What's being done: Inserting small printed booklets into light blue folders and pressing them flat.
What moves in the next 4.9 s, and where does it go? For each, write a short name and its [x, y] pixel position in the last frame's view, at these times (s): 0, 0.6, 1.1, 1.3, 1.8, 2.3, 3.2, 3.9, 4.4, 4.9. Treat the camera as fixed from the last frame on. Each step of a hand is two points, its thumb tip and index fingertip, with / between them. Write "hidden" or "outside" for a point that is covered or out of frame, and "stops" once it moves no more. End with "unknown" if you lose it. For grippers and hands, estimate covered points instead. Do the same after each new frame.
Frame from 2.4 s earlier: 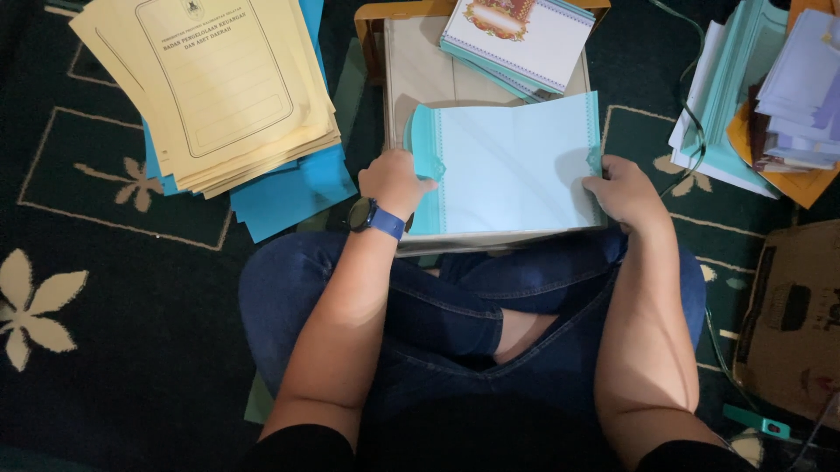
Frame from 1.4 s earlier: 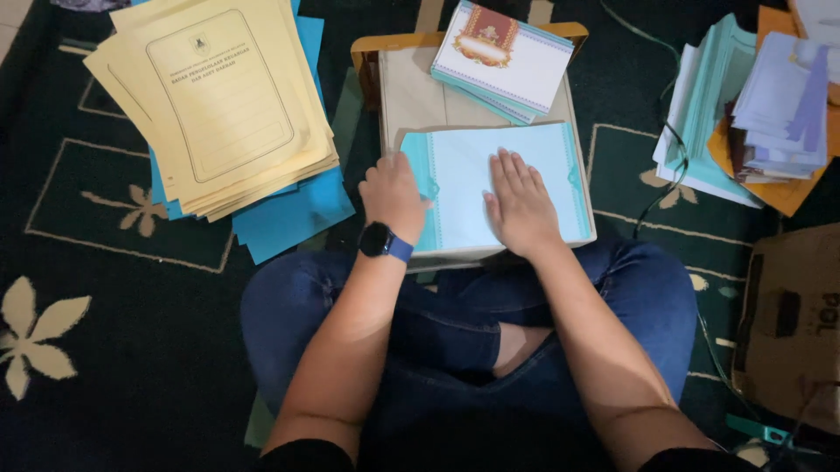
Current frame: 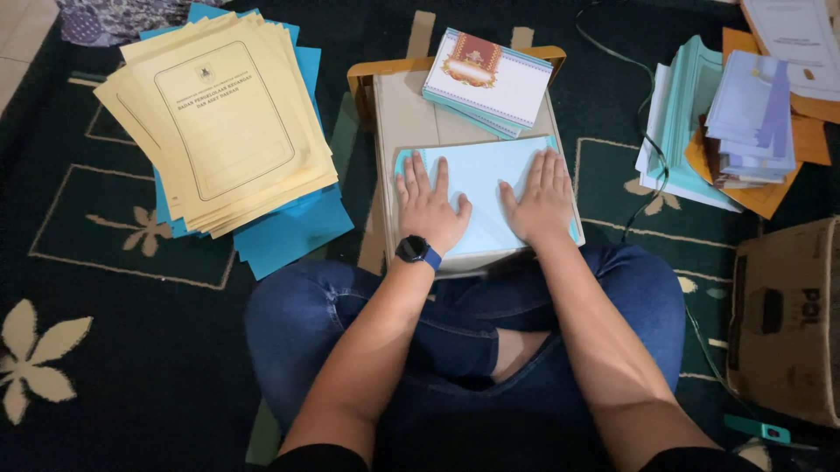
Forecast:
light blue folding card with printed cover: [488, 76] [488, 76] [488, 76] [488, 76] [490, 69] [504, 155] [512, 148] [493, 190] stops
left hand: [463, 197]/[440, 160] [463, 197]/[440, 161] [461, 196]/[438, 161] [461, 196]/[437, 161] [462, 195]/[440, 162] [475, 171]/[477, 161] [433, 154]/[420, 150] [407, 188]/[399, 181] [407, 190]/[394, 179] [400, 183]/[395, 178]
right hand: [503, 183]/[542, 156] [478, 182]/[478, 147] [481, 210]/[486, 178] [497, 136]/[504, 124] [502, 91]/[505, 91] [537, 172]/[532, 160] [580, 166]/[578, 164] [562, 193]/[573, 187] [556, 204]/[589, 168] [493, 205]/[488, 170]

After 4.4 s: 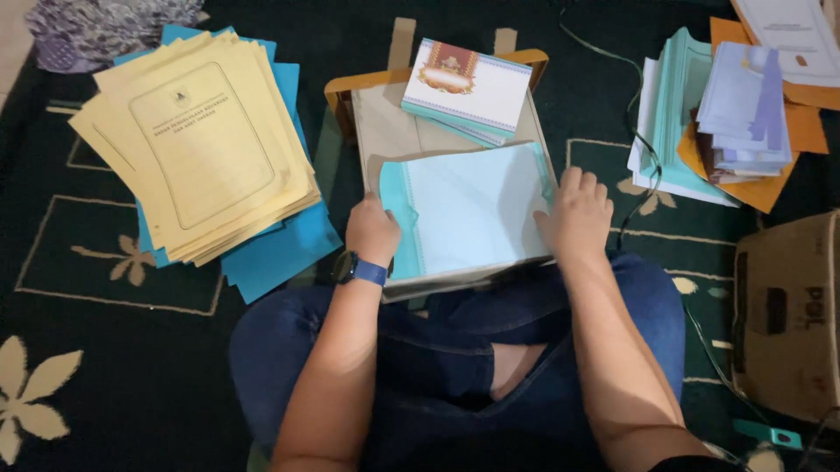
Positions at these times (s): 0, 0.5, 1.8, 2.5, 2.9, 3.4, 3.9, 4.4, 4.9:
light blue folding card with printed cover: [467, 85] [467, 85] [467, 85] [467, 85] [467, 85] [467, 85] [471, 89] [509, 98] [488, 185]
left hand: [386, 212]/[372, 202] [378, 205]/[373, 200] [439, 210]/[413, 177] [451, 225]/[413, 184] [465, 235]/[418, 184] [464, 230]/[421, 180] [470, 230]/[425, 180] [452, 217]/[424, 180] [458, 202]/[465, 188]
right hand: [538, 219]/[570, 182] [474, 224]/[467, 189] [458, 208]/[463, 176] [485, 226]/[519, 191] [492, 218]/[516, 185] [464, 137]/[469, 91] [469, 122]/[471, 111] [541, 128]/[526, 138] [502, 205]/[514, 179]

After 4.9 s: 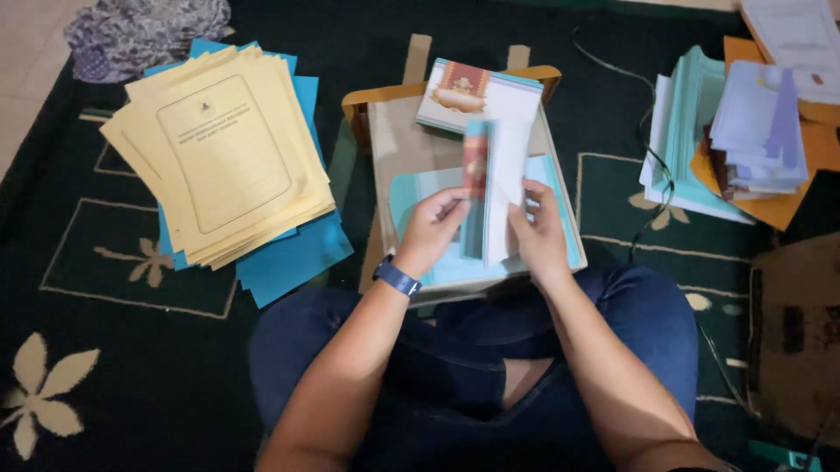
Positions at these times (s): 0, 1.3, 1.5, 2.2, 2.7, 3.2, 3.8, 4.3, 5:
light blue folding card with printed cover: [496, 190] [479, 210] [478, 210] [485, 213] [471, 221] stops
left hand: [466, 206]/[473, 192] [412, 213]/[401, 213] [411, 215]/[400, 214] [413, 219]/[399, 219] [481, 235]/[471, 227] [436, 212]/[411, 183] [436, 218]/[409, 185] [436, 222]/[407, 187] [437, 224]/[415, 188]
right hand: [510, 209]/[522, 183] [549, 210]/[561, 200] [549, 212]/[561, 199] [475, 227]/[478, 196] [471, 227]/[475, 191] [463, 224]/[471, 192] [466, 225]/[473, 192] [487, 193]/[522, 162] [464, 219]/[478, 185]

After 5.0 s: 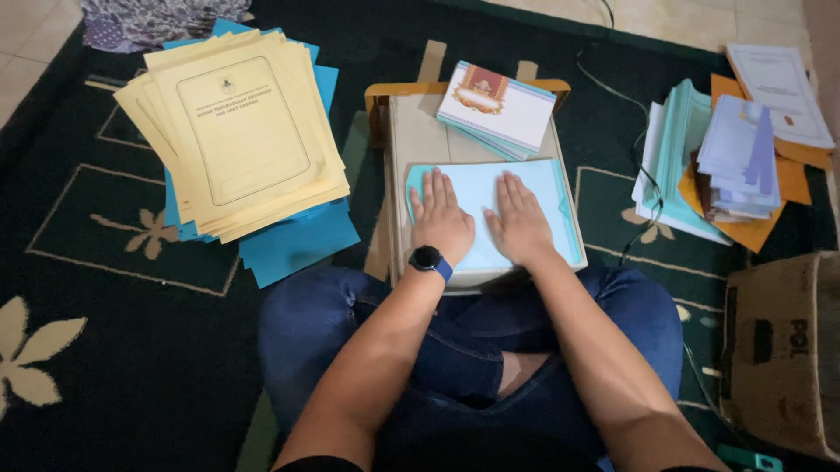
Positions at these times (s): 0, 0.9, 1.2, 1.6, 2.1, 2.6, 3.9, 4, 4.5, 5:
light blue folding card with printed cover: [497, 106] [497, 106] [501, 101] [551, 63] [506, 185] [482, 200] [494, 208] stops
left hand: [462, 213]/[443, 177] [467, 212]/[448, 176] [467, 211]/[449, 176] [469, 213]/[453, 177] [491, 200]/[495, 192] [470, 171]/[437, 172] [430, 199]/[415, 202] [432, 201]/[415, 203] [440, 192]/[440, 176] [466, 204]/[443, 177]
right hand: [488, 210]/[502, 181] [499, 138]/[510, 119] [502, 128]/[508, 122] [575, 94]/[568, 89] [520, 198]/[525, 184] [517, 221]/[508, 217] [516, 211]/[535, 179] [490, 210]/[498, 173] [476, 204]/[489, 173] [475, 203]/[488, 173]

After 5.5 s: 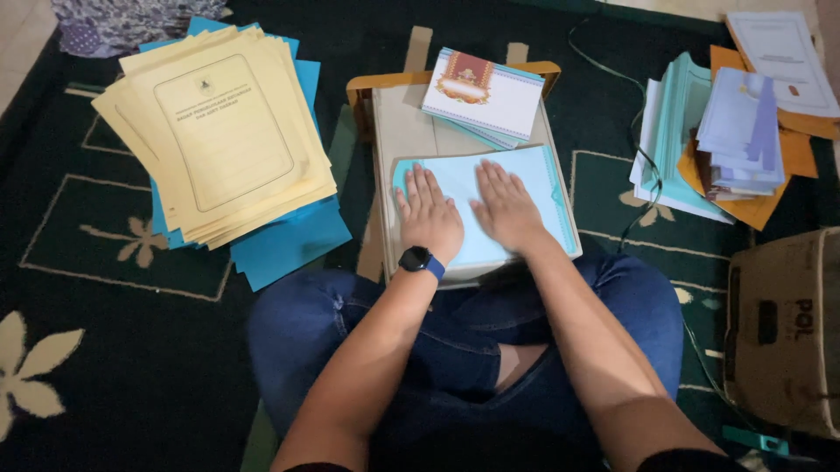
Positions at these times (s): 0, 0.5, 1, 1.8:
right hand: [474, 202]/[481, 169] [473, 196]/[480, 166] [508, 207]/[543, 177] [474, 222]/[483, 186]

